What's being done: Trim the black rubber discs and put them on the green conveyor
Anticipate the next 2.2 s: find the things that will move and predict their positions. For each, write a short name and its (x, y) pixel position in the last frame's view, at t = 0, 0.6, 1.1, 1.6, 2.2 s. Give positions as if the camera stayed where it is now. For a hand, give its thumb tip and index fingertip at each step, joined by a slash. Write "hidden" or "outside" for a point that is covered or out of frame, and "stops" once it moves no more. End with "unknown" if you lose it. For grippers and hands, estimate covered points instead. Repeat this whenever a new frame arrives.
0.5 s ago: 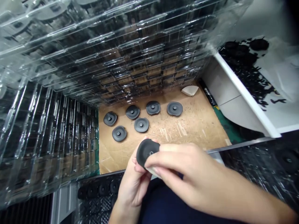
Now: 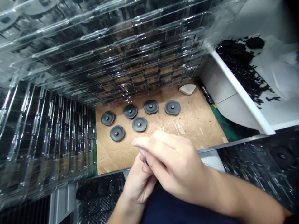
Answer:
black rubber disc: (151, 159) (156, 165) (144, 171) (148, 184) (124, 199)
white wedge-shaped sponge: (139, 149) (162, 133) (166, 138) stops
left hand: (155, 161)/(158, 145) (141, 169)/(158, 146) (124, 164)/(151, 152) (163, 187)/(109, 175) (115, 208)/(121, 202)
right hand: (152, 151)/(138, 148) (166, 132)/(155, 134) (176, 141)/(167, 141) (174, 158)/(166, 147) (150, 190)/(149, 181)

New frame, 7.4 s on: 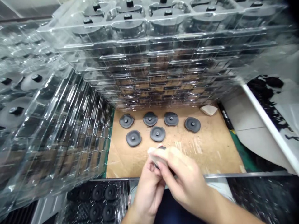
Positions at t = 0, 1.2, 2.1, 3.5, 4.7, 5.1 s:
black rubber disc: (160, 157) hidden (174, 161) (210, 220) (206, 199) (195, 189)
white wedge-shaped sponge: (153, 154) hidden (187, 152) hidden (196, 159) (209, 178)
right hand: (167, 162)/(155, 154) (200, 181)/(179, 181) (190, 153)/(184, 145) (217, 206)/(198, 208) (198, 156)/(191, 152) (219, 179)/(202, 165)

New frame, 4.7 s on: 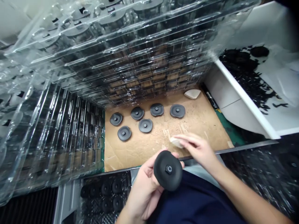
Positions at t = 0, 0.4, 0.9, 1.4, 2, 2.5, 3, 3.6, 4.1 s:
black rubber disc: (168, 170) (165, 166) (178, 186) (165, 174) (166, 166) (159, 167) (155, 165) (150, 162) (152, 156)
white wedge-shaped sponge: (176, 142) (160, 151) (162, 173) (157, 157) (171, 145) (162, 151) (144, 153) (140, 159) (152, 154)
left hand: (167, 175)/(167, 150) (161, 161)/(161, 146) (178, 177)/(176, 155) (166, 164)/(165, 146) (148, 172)/(165, 149) (156, 173)/(158, 145) unknown
right hand: (179, 139)/(173, 137) (174, 151)/(162, 143) (166, 175)/(151, 172) (175, 156)/(159, 160) (182, 148)/(168, 145) (164, 154)/(146, 158) (162, 150)/(146, 156) (166, 156)/(149, 153) (164, 154)/(149, 154)

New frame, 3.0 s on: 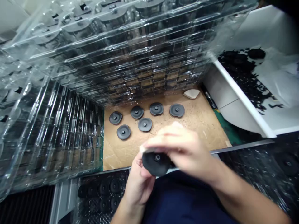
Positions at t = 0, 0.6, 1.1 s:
black rubber disc: (156, 162) (151, 159) (153, 153)
white wedge-shaped sponge: (146, 149) (141, 156) (153, 151)
right hand: (163, 147)/(148, 152) (167, 153)/(151, 150) (165, 152)/(150, 151)

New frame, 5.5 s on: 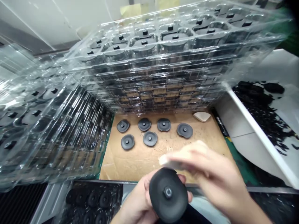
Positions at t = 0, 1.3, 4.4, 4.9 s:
white wedge-shaped sponge: (167, 161) (174, 161) stops
right hand: (182, 180)/(163, 179) outside/(190, 217) unknown

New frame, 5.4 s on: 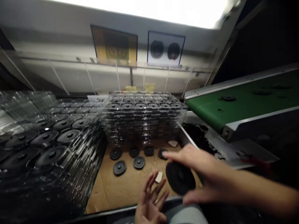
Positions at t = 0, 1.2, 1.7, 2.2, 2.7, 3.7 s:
black rubber disc: (180, 177) (140, 161) (141, 162) (144, 164) (144, 162) hidden
white wedge-shaped sponge: (159, 177) (146, 164) (148, 168) (152, 158) (148, 162) (165, 159)
right hand: (181, 196)/(165, 152) (149, 164)/(145, 160) (151, 165)/(146, 162) (153, 164)/(148, 162) (152, 162)/(147, 158) (172, 158)/(167, 156)

